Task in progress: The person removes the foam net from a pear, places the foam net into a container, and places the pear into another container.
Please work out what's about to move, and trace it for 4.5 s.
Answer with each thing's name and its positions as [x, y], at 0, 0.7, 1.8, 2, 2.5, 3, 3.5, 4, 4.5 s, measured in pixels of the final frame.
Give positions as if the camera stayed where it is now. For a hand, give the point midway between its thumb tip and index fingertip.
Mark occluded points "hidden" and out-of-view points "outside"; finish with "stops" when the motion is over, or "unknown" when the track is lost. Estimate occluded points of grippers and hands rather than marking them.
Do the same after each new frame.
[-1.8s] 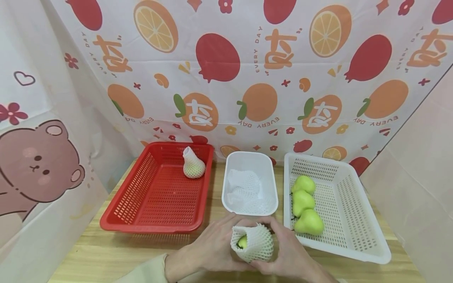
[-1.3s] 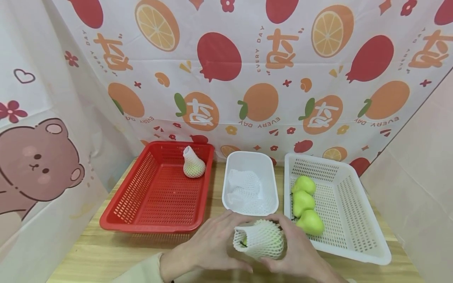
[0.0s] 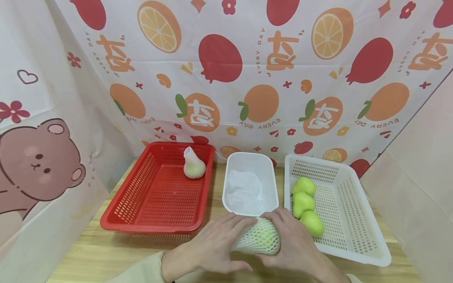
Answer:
green pear: [260, 237] [254, 240] [248, 237] [249, 237] [250, 238] [256, 238] [267, 234] [283, 230] [300, 230]
white foam net: [258, 237] [254, 240] [248, 236] [248, 237] [251, 239] [255, 239] [259, 235] [254, 227] [253, 208]
left hand: [242, 245] [245, 242] [234, 237] [235, 238] [238, 239] [242, 239] [243, 236] [237, 227] [237, 208]
right hand: [248, 239] [238, 243] [252, 238] [251, 240] [247, 239] [250, 239] [259, 235] [274, 233] [293, 233]

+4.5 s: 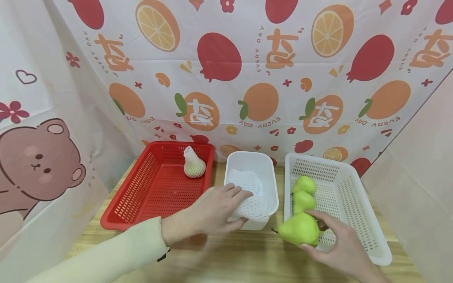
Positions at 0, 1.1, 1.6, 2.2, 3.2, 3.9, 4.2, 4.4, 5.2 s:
green pear: [300, 230] [307, 227] [307, 226] [318, 222] [334, 216] [341, 221] [339, 224] [339, 225] [340, 228]
white foam net: [252, 208] [256, 193] [251, 201] stops
left hand: [236, 208] [242, 190] [240, 187] [237, 205] [225, 219] stops
right hand: [293, 233] [300, 230] [301, 229] [312, 224] [323, 219] [331, 224] [329, 227] [327, 229] [331, 231]

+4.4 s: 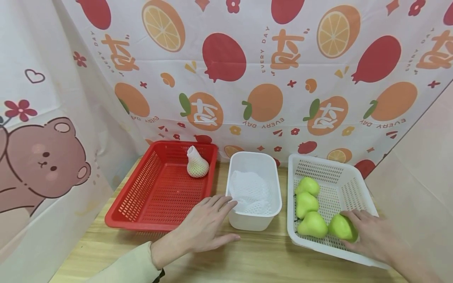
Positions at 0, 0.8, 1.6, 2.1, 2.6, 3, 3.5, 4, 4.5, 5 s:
green pear: [343, 227] [344, 230] [335, 239] [335, 239] hidden hidden hidden hidden hidden hidden
left hand: [226, 220] [226, 219] [221, 215] [206, 205] [186, 179] [177, 161] [174, 153] [178, 159] [181, 156] [182, 165]
right hand: [331, 230] [335, 233] [323, 221] [298, 222] [286, 223] stops

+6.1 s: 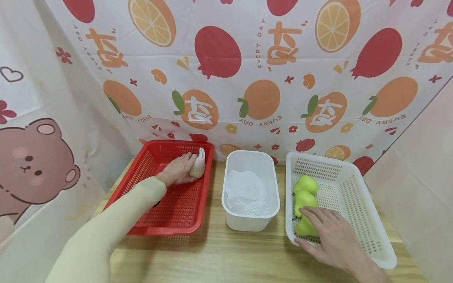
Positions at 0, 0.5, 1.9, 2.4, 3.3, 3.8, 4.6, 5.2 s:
green pear: [197, 167] [196, 167] [197, 171] [201, 181] [223, 213] [238, 231] [243, 236] [245, 238]
white foam net: [198, 164] [199, 163] [201, 167] [207, 176] [228, 210] [242, 226] [246, 231] [248, 234]
left hand: [184, 169] [181, 169] [182, 174] [188, 183] [214, 212] [225, 231] [230, 235] [235, 236]

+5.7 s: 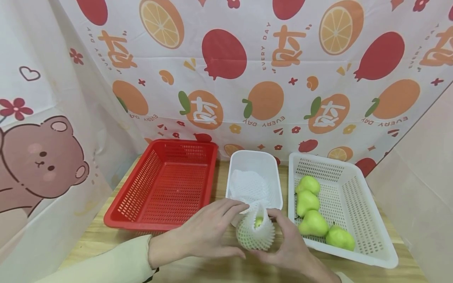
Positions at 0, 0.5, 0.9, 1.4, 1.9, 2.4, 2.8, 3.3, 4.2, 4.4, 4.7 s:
green pear: [256, 233] [269, 239] [267, 239] [262, 241] [259, 242] [255, 246] [253, 247] [250, 243] stops
white foam net: [256, 229] [263, 236] [260, 237] [258, 240] [257, 242] [254, 246] [252, 246] [249, 243] stops
left hand: [235, 232] [230, 231] [241, 239] [244, 241] [242, 242] [243, 242] [242, 245] [238, 242] stops
right hand: [242, 233] [251, 239] [254, 241] [250, 242] [250, 243] [247, 248] [244, 251] [253, 243] [252, 244] stops

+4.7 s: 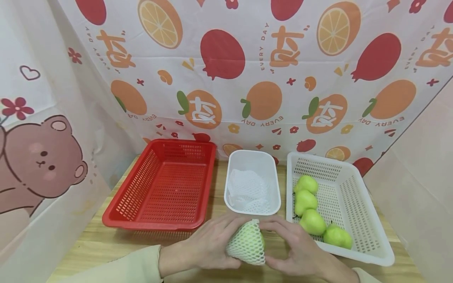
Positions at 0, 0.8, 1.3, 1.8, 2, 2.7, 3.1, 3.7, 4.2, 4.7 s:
green pear: [248, 242] [250, 242] [252, 243] [258, 241] [260, 240] [273, 236] [285, 235] [297, 237] [296, 240] [296, 240]
white foam net: [247, 243] [248, 244] [250, 245] [251, 243] [250, 240] [244, 237] [242, 233] [242, 217] [251, 200] [259, 194]
left hand: [235, 241] [236, 241] [237, 242] [237, 239] [237, 237] [231, 237] [226, 232] [226, 218] [238, 202] [245, 196]
right hand: [248, 243] [241, 243] [243, 245] [252, 243] [254, 242] [266, 239] [276, 238] [290, 239] [288, 244] [287, 245]

